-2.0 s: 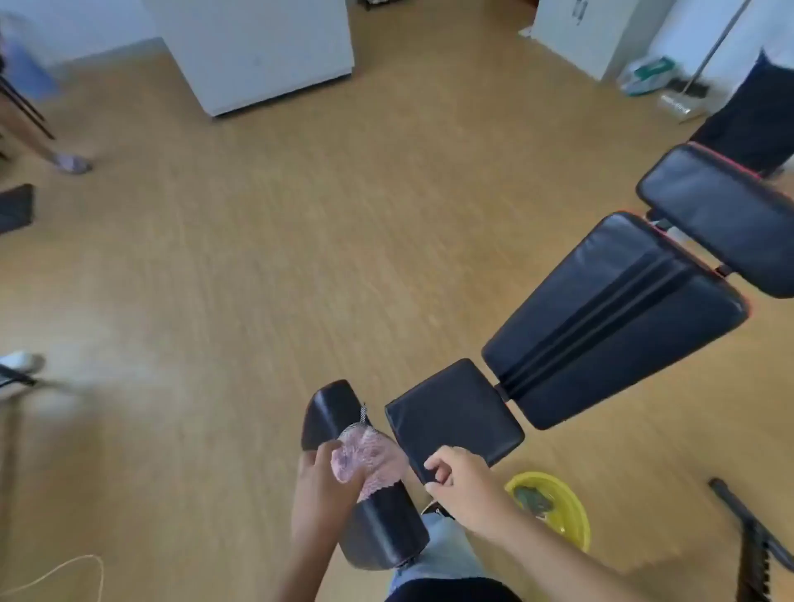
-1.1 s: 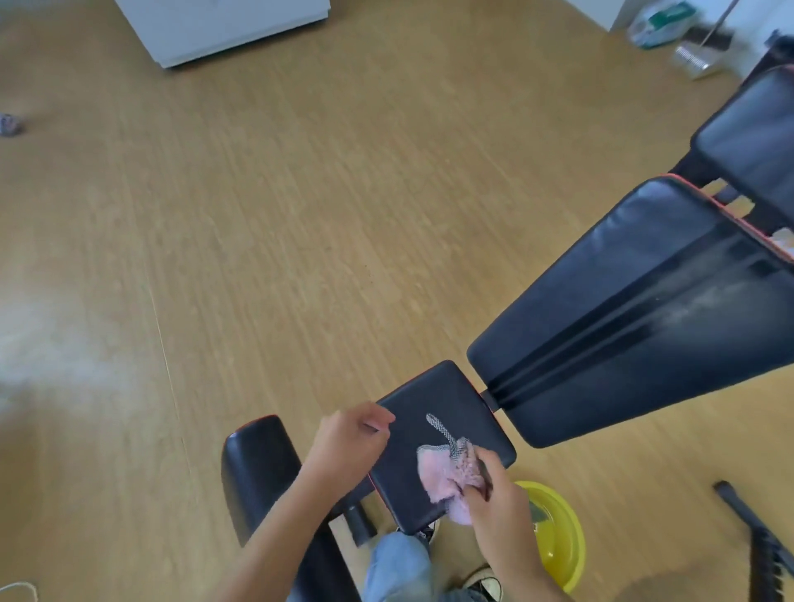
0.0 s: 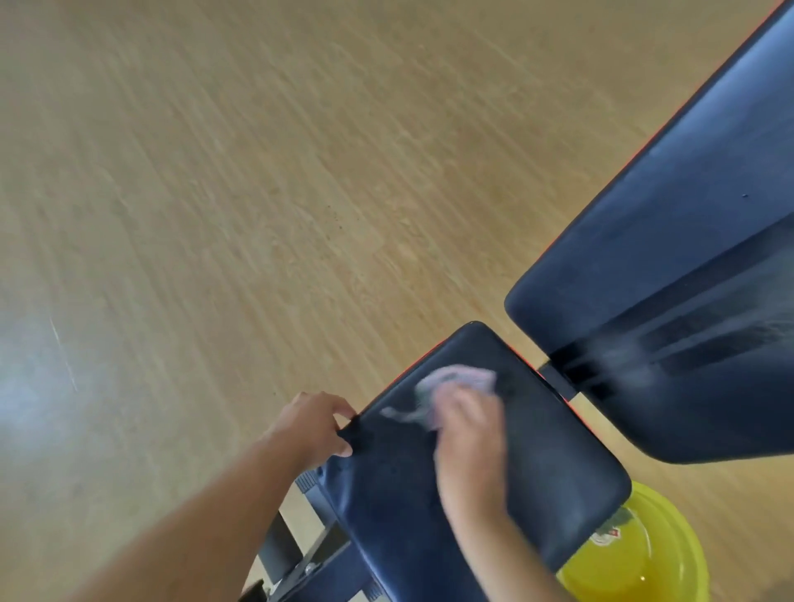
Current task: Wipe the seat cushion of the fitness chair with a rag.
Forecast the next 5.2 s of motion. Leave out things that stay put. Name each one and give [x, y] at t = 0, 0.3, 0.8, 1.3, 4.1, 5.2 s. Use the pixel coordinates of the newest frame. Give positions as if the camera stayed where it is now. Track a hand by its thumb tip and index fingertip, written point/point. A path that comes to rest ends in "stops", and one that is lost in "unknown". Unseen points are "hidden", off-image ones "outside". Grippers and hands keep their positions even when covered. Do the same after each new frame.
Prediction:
pink rag: [449, 387] [487, 364] [467, 352] [480, 340] [529, 469] [583, 468]
left hand: [347, 450]/[355, 419] [351, 449]/[357, 418] [341, 451]/[342, 434] stops
right hand: [448, 423]/[437, 420] [496, 397]/[483, 375] [479, 379]/[468, 359] [483, 370]/[467, 362] [550, 488]/[540, 488] [599, 503]/[588, 484]

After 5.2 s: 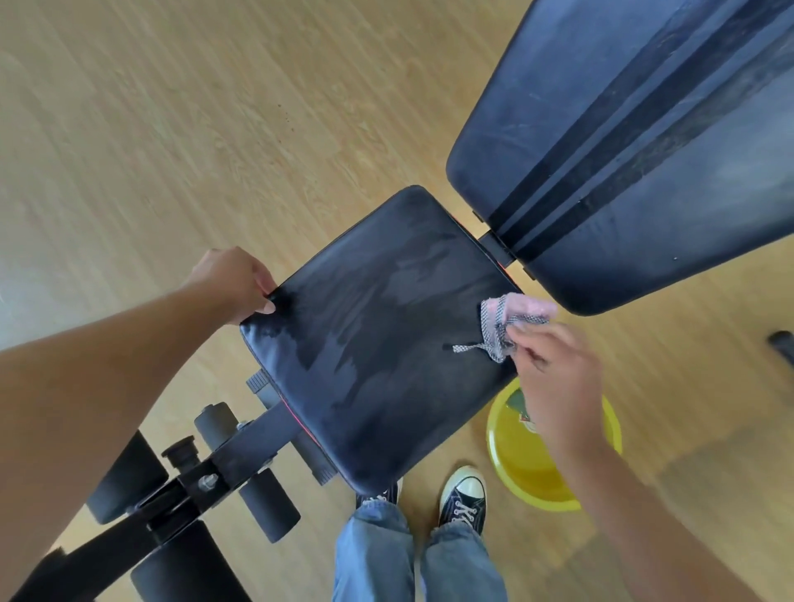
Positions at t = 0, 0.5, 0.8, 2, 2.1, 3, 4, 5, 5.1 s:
pink rag: [510, 320] [496, 320] [368, 455] [427, 368] [432, 361] [470, 321] [486, 281] [288, 293] [268, 339]
right hand: [523, 351]/[514, 333] [499, 355]/[490, 339] [403, 461]/[397, 475] unknown

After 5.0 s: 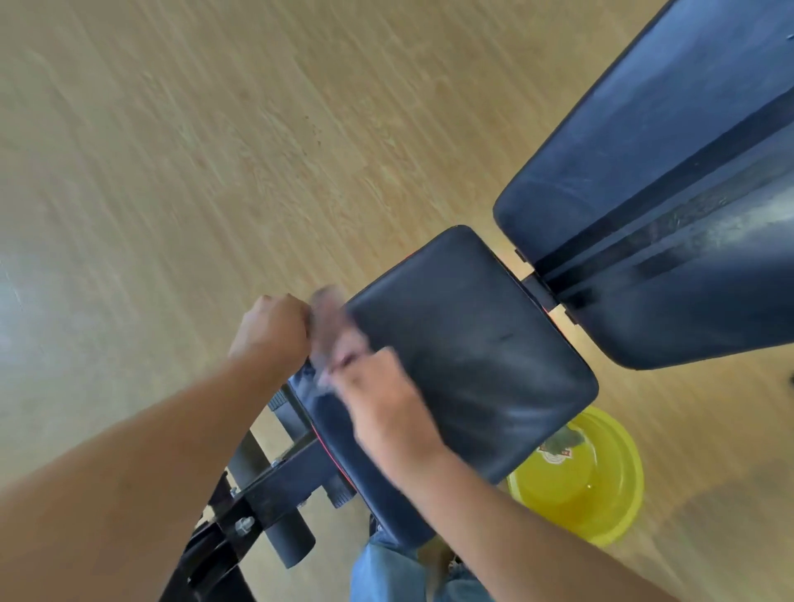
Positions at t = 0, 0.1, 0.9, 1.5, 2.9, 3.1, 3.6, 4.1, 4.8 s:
pink rag: [334, 335] [313, 383] [312, 315] [361, 274] [534, 288] [529, 288] [521, 470] [444, 529] [486, 492]
left hand: [300, 337]/[314, 337] [299, 337]/[312, 340] [298, 335]/[305, 331] [299, 341]/[308, 333] [301, 340]/[317, 340] [300, 340]/[321, 340] [298, 341]/[300, 347] [307, 339]/[315, 341] [314, 342]/[317, 331]
right hand: [370, 380]/[347, 381] [352, 395]/[345, 405] [323, 323]/[318, 336] [393, 270]/[398, 275] [547, 311]/[543, 312] [553, 314]/[552, 324] [530, 472]/[532, 498] [447, 509]/[435, 540] [450, 512]/[449, 513]

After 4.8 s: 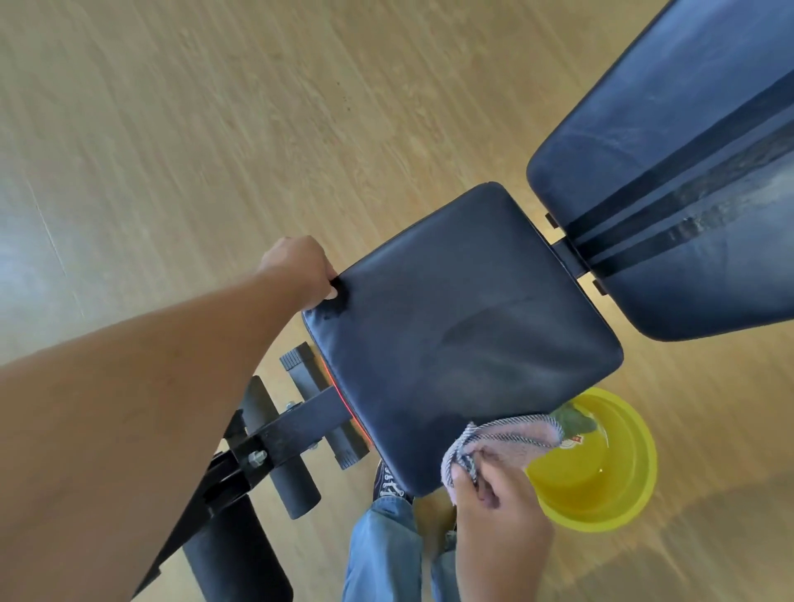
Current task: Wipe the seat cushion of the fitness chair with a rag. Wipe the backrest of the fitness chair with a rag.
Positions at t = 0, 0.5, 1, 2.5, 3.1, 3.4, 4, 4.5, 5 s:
pink rag: [496, 447] [320, 307] [325, 371] [495, 319] [639, 357] outside outside outside outside
left hand: [333, 289]/[337, 281] [323, 287]/[326, 280] [328, 291]/[326, 279] [326, 292]/[334, 286] [453, 282]/[469, 268] [739, 457]/outside outside outside outside
right hand: [459, 463]/[457, 464] [326, 330]/[329, 358] [356, 408]/[351, 409] [541, 319]/[517, 305] [655, 391]/[664, 364] outside outside outside outside

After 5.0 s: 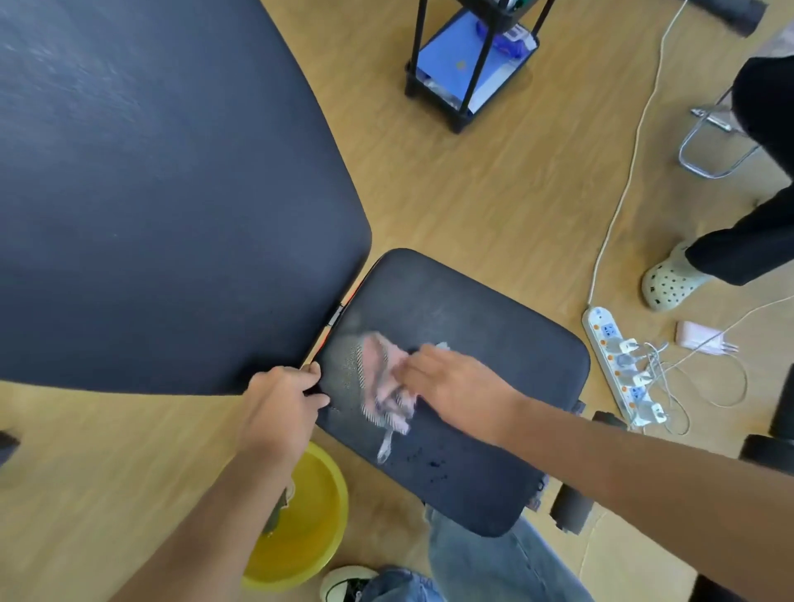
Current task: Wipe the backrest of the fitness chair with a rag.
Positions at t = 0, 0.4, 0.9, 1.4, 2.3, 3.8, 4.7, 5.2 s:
pink rag: [386, 384] [364, 408] [455, 317] [507, 308] [538, 312] [472, 486] [327, 379] [405, 475]
left hand: [323, 390]/[314, 363] [319, 389]/[317, 371] [315, 386]/[314, 365] [317, 390]/[314, 366] [317, 392]/[318, 375] [320, 393]/[317, 372] [304, 400]/[306, 375] [290, 399]/[305, 362]
right hand: [439, 385]/[413, 381] [407, 415]/[396, 412] [477, 345]/[473, 346] [525, 336]/[525, 338] [549, 335]/[550, 335] [495, 502]/[487, 509] [353, 403]/[350, 410] [422, 445]/[413, 449]

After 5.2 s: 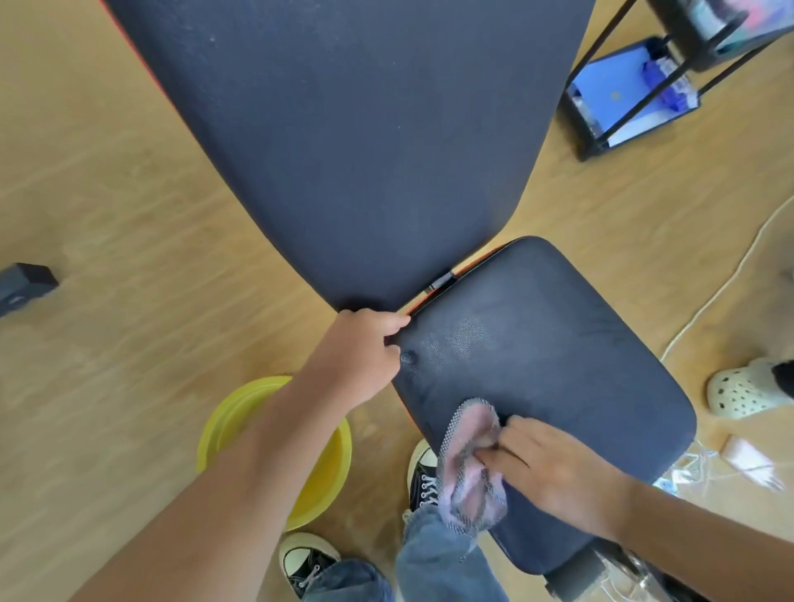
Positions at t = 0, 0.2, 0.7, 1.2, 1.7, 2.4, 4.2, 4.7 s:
pink rag: [470, 468] [411, 341] [420, 316] [456, 311] [621, 320] [557, 251] hidden hidden
left hand: [384, 340]/[406, 311] [389, 330]/[409, 317] [403, 349]/[398, 356] [423, 359]/[410, 318] [422, 358]/[405, 308] [420, 359]/[406, 315] [426, 365]/[403, 315] [418, 358]/[402, 315]
right hand: [503, 445]/[484, 446] [450, 344]/[435, 347] [446, 314]/[432, 293] [505, 308]/[468, 303] [659, 338]/[633, 343] [568, 283]/[580, 299] unknown

